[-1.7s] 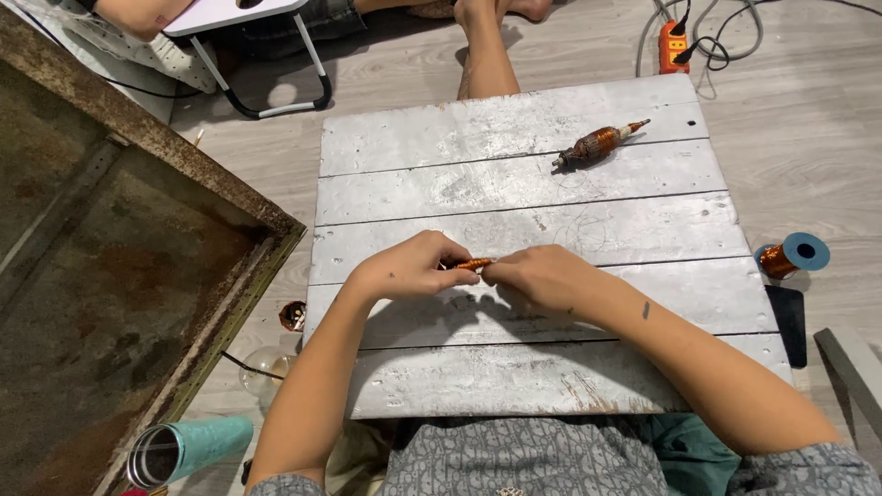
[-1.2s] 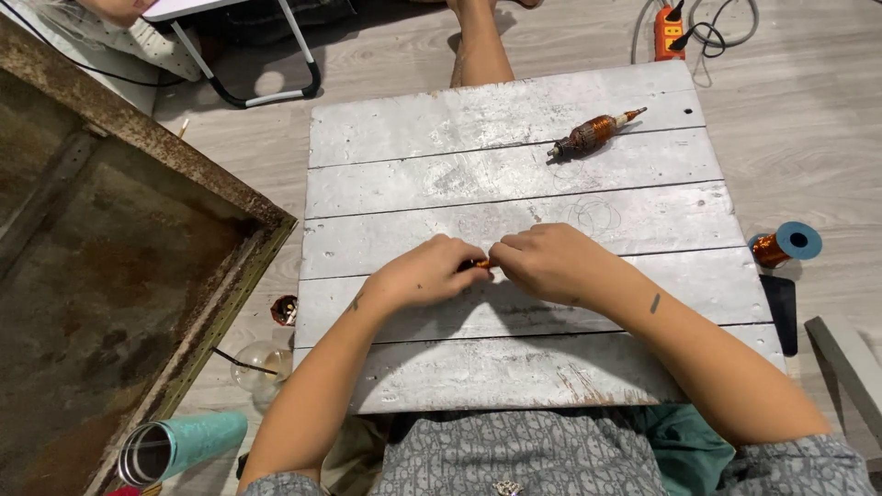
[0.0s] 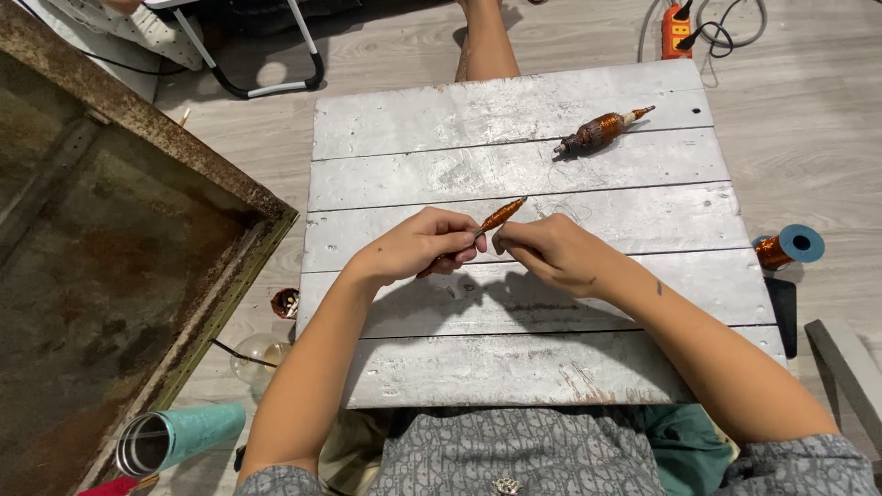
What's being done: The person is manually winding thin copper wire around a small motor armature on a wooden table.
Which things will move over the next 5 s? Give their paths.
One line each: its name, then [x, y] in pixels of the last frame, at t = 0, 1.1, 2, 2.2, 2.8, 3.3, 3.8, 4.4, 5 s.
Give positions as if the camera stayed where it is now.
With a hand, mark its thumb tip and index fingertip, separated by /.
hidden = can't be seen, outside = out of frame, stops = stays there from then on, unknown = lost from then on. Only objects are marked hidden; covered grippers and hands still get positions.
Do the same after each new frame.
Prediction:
slim rod wound with copper wire: [498, 218] [498, 234] [513, 253] [517, 276] [503, 229] [496, 222] [453, 152] [209, 91] [20, 95]
left hand: [470, 236]/[474, 257] [471, 248]/[468, 272] [481, 251]/[485, 278] [488, 272]/[483, 297] [472, 235]/[472, 262] [471, 229]/[469, 252] [443, 177]/[454, 192] [225, 117]/[262, 134] [53, 117]/[114, 145]
right hand: [514, 239]/[502, 251] [515, 271]/[496, 271] [530, 247]/[498, 240] [518, 234]/[500, 235] [513, 252]/[505, 248] [522, 248]/[493, 241] [515, 220]/[497, 202] [561, 168]/[546, 155] [636, 119]/[634, 52]

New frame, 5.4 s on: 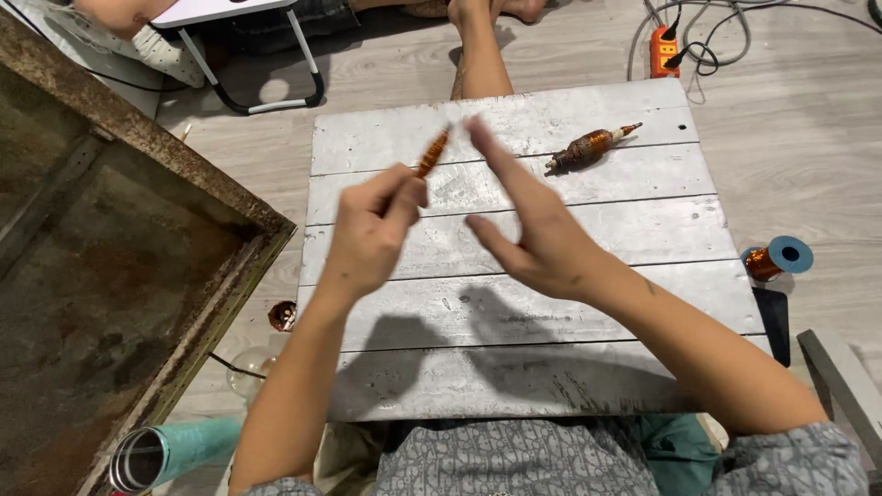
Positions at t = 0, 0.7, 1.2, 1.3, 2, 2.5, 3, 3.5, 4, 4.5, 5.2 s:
slim rod wound with copper wire: [430, 157] [495, 253] [486, 227] [503, 258] [493, 286] [493, 282] [494, 286] [500, 271] [485, 238] [476, 219] [486, 246]
left hand: [417, 185]/[428, 205] [471, 258]/[471, 281] [462, 241]/[461, 265] [475, 266]/[474, 288] [467, 287]/[456, 310] [471, 285]/[455, 303] [469, 286]/[456, 308] [467, 273]/[471, 299] [459, 247]/[456, 272] [458, 230]/[450, 254] [470, 249]/[445, 272]
right hand: [475, 224]/[479, 127] [509, 235]/[502, 237] [494, 256]/[485, 265] [502, 250]/[482, 252] [502, 259]/[488, 259] [510, 247]/[487, 250] [505, 236]/[484, 240] [502, 233]/[474, 234] [493, 259]/[475, 264] [499, 257]/[485, 267] [506, 224]/[481, 221]

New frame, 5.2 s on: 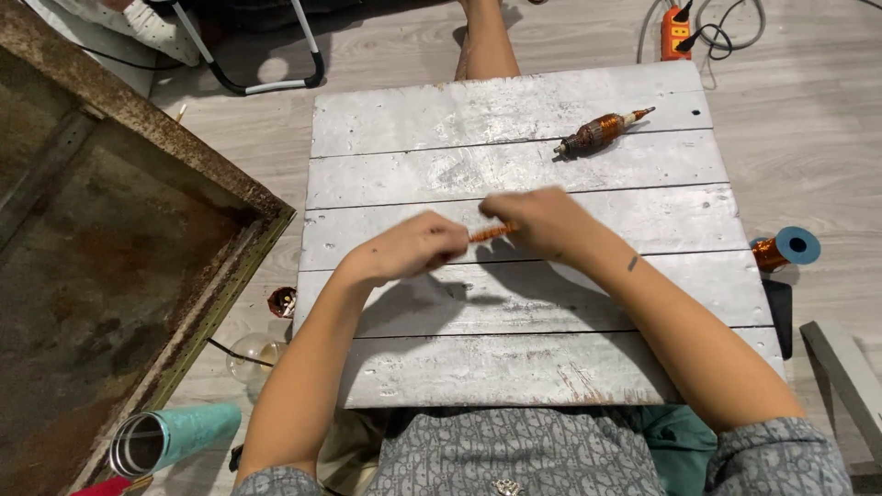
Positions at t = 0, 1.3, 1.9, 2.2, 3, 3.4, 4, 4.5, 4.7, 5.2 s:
slim rod wound with copper wire: [488, 234] [470, 214] [476, 215] [484, 207] [468, 185] [435, 157] [452, 170] [463, 174] stops
left hand: [472, 238]/[445, 261] [445, 223]/[444, 247] [452, 221]/[450, 247] [466, 217]/[459, 248] [481, 207]/[476, 213] [458, 182]/[454, 189] [469, 193]/[467, 198] [473, 200]/[473, 209] stops
right hand: [508, 212]/[483, 209] [495, 233]/[486, 241] [497, 237]/[495, 245] [496, 233]/[495, 245] [500, 232]/[482, 217] [535, 179]/[517, 132] [511, 177]/[495, 175] [530, 160]/[523, 183] [552, 147]/[543, 172] [538, 156]/[535, 137]

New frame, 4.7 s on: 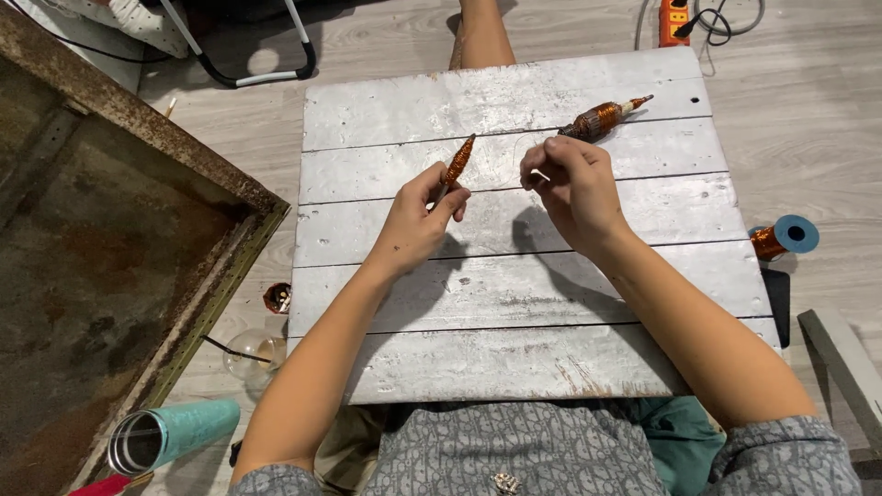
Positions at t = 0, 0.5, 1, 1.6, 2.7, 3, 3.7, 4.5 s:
right hand: [550, 140]/[539, 165] [535, 148]/[532, 129] [525, 186]/[522, 182] [541, 188]/[552, 192] [540, 179]/[536, 160] [546, 165]/[543, 183] [556, 173]/[541, 179] [551, 155]/[544, 157]

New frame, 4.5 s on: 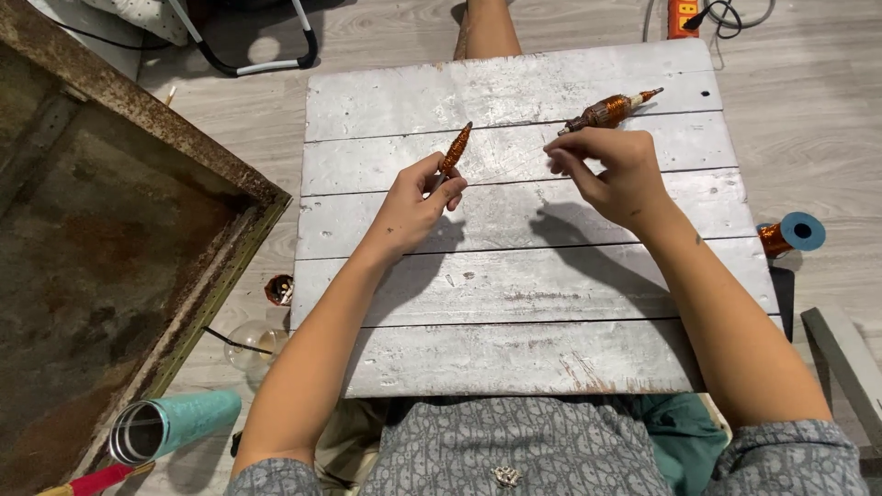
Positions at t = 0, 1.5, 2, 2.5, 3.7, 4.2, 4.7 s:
slim rod wound with copper wire: [455, 152] [459, 156] [455, 150] [429, 132] [321, 87] [251, 90] [206, 84]
left hand: [465, 174]/[461, 188] [464, 181]/[465, 192] [468, 174]/[464, 187] [444, 151]/[444, 165] [321, 99]/[343, 136] [256, 104]/[287, 127] [210, 100]/[244, 131]
right hand: [557, 147]/[550, 149] [550, 147]/[557, 171] [562, 141]/[542, 134] [543, 158]/[535, 151] [570, 178]/[606, 207] [562, 163]/[551, 165] [556, 169]/[547, 176]

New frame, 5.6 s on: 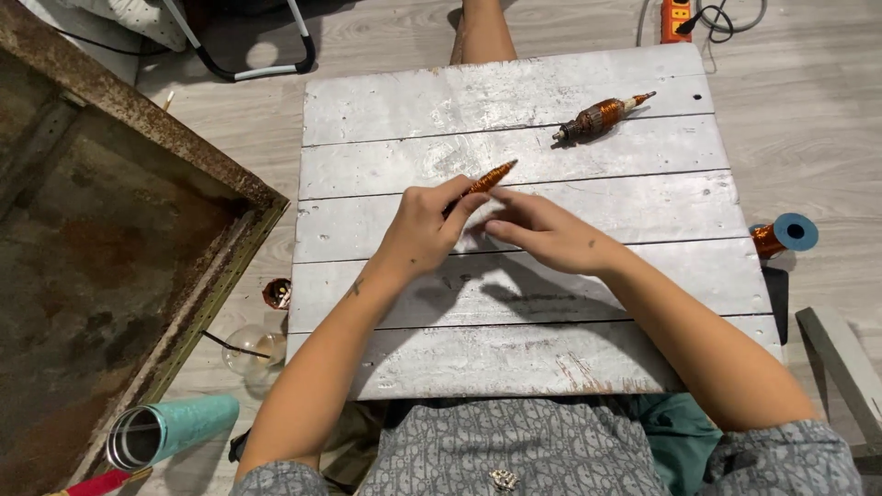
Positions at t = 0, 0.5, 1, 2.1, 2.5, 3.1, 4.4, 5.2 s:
slim rod wound with copper wire: [487, 180] [515, 262] [484, 194] [490, 218] [500, 286] hidden [501, 253] [505, 255]
left hand: [488, 191]/[477, 213] [481, 268]/[477, 286] [458, 212]/[465, 234] [468, 236]/[465, 260] [472, 285]/[462, 306] [469, 237]/[464, 260] [473, 259]/[461, 284] [472, 259]/[478, 281]
right hand: [492, 227]/[468, 188] [515, 226]/[505, 238] [503, 248]/[481, 252] [497, 243]/[477, 249] [501, 231]/[486, 234] [498, 248]/[483, 254] [512, 218]/[492, 222] [505, 220]/[487, 229]

